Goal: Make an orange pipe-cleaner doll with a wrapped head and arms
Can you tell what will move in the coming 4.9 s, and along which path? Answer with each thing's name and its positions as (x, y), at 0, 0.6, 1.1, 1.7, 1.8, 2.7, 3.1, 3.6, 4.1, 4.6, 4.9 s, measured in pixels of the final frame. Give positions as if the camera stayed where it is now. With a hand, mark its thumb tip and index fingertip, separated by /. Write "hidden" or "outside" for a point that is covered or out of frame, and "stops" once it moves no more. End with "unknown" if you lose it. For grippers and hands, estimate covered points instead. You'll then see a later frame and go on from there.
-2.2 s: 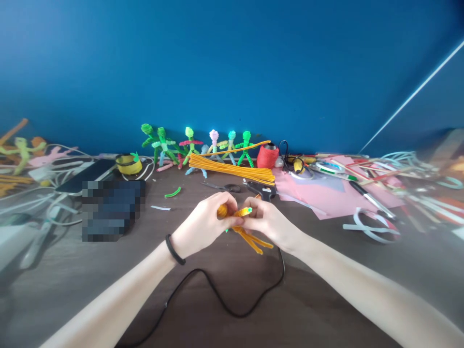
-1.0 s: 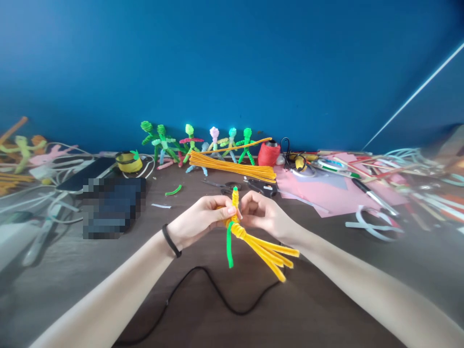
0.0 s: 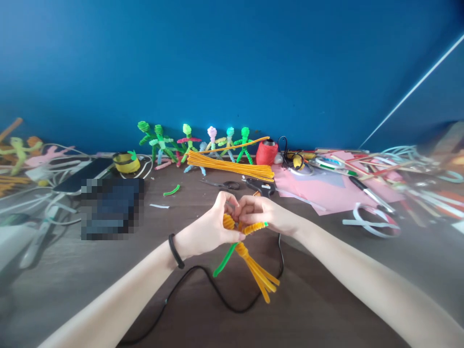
orange pipe-cleaner doll: (241, 245) (239, 227) (237, 222) (236, 224) (236, 224) (235, 222) (233, 222) (231, 225) (229, 227) (230, 218) (230, 219)
left hand: (244, 236)/(235, 210) (245, 227)/(241, 211) (241, 220)/(242, 212) (240, 218)/(244, 214) (239, 216)/(244, 212) (241, 211)/(245, 208) (240, 211)/(242, 208) (238, 214)/(240, 213) (239, 215)/(238, 216) (236, 211)/(236, 207) (236, 212)/(237, 207)
right hand: (241, 221)/(238, 216) (243, 211)/(240, 208) (243, 212)/(239, 204) (249, 211)/(241, 214) (248, 210)/(241, 216) (243, 218)/(244, 211) (241, 221)/(242, 213) (240, 221)/(239, 217) (244, 218)/(239, 220) (239, 217)/(236, 217) (238, 214)/(237, 212)

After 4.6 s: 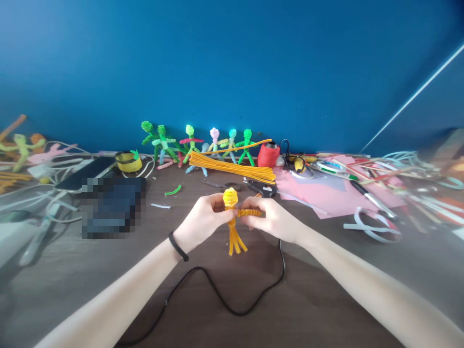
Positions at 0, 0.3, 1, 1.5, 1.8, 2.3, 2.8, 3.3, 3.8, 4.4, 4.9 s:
orange pipe-cleaner doll: (233, 219) (233, 220) (233, 222) (234, 228) (233, 225) (233, 216) (240, 214) (251, 206) (254, 201) stops
left hand: (239, 212)/(238, 208) (239, 213)/(240, 209) (241, 212)/(239, 211) (237, 215)/(237, 214) (236, 214)/(238, 212) (233, 217)/(233, 204) (239, 216)/(241, 204) (210, 194)/(215, 192) (237, 168)/(240, 169) (235, 166)/(237, 168) (223, 125)/(226, 124)
right hand: (241, 219)/(239, 218) (241, 215)/(239, 214) (242, 215)/(243, 213) (249, 217)/(242, 225) (244, 218)/(240, 221) (242, 211)/(240, 205) (236, 216)/(235, 215) (246, 202)/(247, 213) (247, 200)/(249, 207) (249, 200)/(251, 208) (250, 200)/(249, 205)

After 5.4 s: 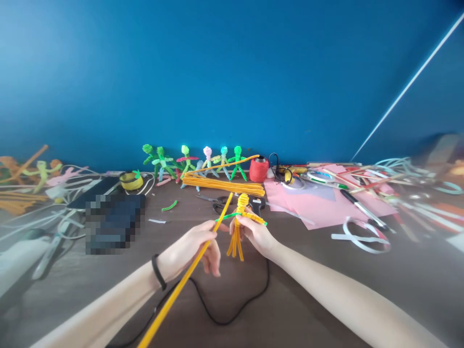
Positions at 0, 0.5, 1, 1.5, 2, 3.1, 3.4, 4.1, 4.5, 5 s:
long orange pipe cleaner: (191, 268) (206, 260) (205, 259) (208, 266) (209, 266) (207, 267) stops
left hand: (218, 232)/(225, 235) (233, 223)/(235, 234) (227, 227)/(223, 236) (230, 228)/(236, 230) (236, 222)/(239, 237) (234, 219)/(239, 234) (232, 221)/(232, 236) stops

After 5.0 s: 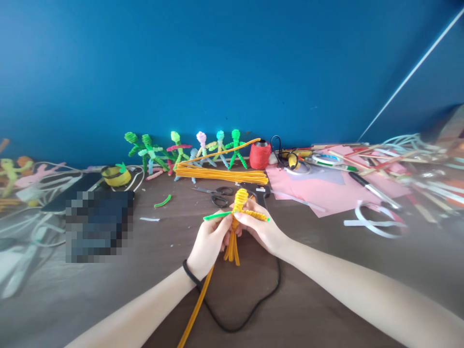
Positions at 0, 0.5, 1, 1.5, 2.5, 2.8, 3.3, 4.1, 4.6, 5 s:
orange pipe-cleaner doll: (236, 218) (236, 219) (239, 220) (240, 220) (237, 224) (239, 225) (240, 224) (243, 225) (238, 231) (237, 230)
long orange pipe cleaner: (207, 279) (207, 280) (203, 281) (204, 281) (202, 288) (200, 287) (197, 287) (188, 285) (165, 284) (163, 286)
left hand: (233, 215)/(236, 233) (234, 216)/(238, 233) (236, 219)/(238, 233) (237, 221)/(236, 232) (234, 221)/(235, 235) (237, 222)/(236, 234) (238, 223)/(237, 234) (233, 230)/(235, 239) (226, 223)/(222, 232) (229, 222)/(220, 233)
right hand: (237, 214)/(236, 212) (236, 217)/(240, 219) (237, 217)/(241, 220) (237, 218)/(241, 221) (235, 222)/(236, 222) (237, 220)/(238, 221) (238, 220)/(238, 219) (240, 220)/(239, 219) (236, 229)/(237, 229) (234, 227)/(237, 226)

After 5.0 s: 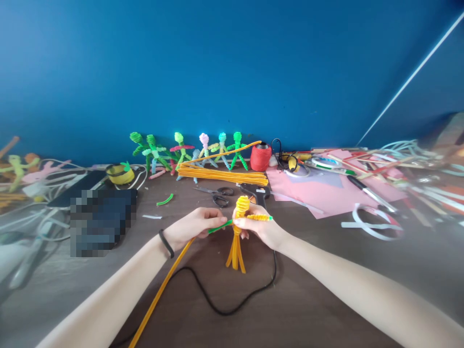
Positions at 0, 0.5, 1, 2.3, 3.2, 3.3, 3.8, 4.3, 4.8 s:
orange pipe-cleaner doll: (238, 226) (239, 227) (235, 232) (246, 222) (245, 218) (246, 218) (247, 218) (245, 223) (242, 224)
long orange pipe cleaner: (170, 275) (169, 276) (151, 296) hidden (167, 256) (171, 252) (173, 250) (152, 255) (210, 208)
left hand: (230, 219)/(222, 229) (231, 220)/(224, 228) (227, 219)/(227, 223) (230, 218)/(218, 213) (235, 222)/(238, 232) (236, 225)/(240, 231) (230, 222)/(234, 226) (224, 210)/(225, 215) (225, 207)/(224, 213)
right hand: (235, 223)/(238, 223) (235, 223)/(238, 223) (229, 230)/(229, 227) (241, 214)/(241, 214) (241, 211)/(243, 213) (242, 210)/(244, 212) (244, 208)/(244, 206) (239, 218)/(241, 219) (236, 219)/(239, 219)

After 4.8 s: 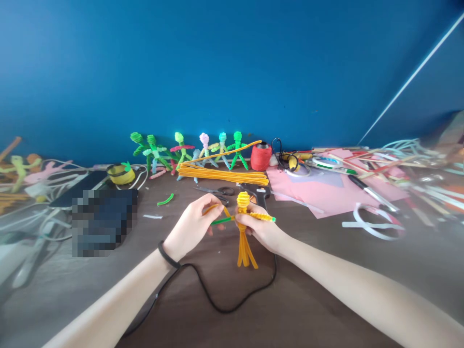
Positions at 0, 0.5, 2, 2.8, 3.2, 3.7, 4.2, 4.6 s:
long orange pipe cleaner: (210, 208) (209, 208) (137, 262) (169, 240) (165, 236) (159, 237) (171, 237) (168, 241)
left hand: (225, 207)/(224, 212) (224, 208)/(221, 214) (221, 209)/(220, 215) (231, 226)/(228, 243) (223, 219)/(224, 224) (224, 211)/(223, 218) (231, 223)/(231, 234) (229, 223)/(230, 228)
right hand: (236, 218)/(239, 218) (235, 216)/(238, 223) (235, 221)/(239, 226) (241, 209)/(243, 212) (238, 217)/(241, 221) (236, 218)/(240, 223) (240, 208)/(243, 212) (240, 212)/(242, 216)

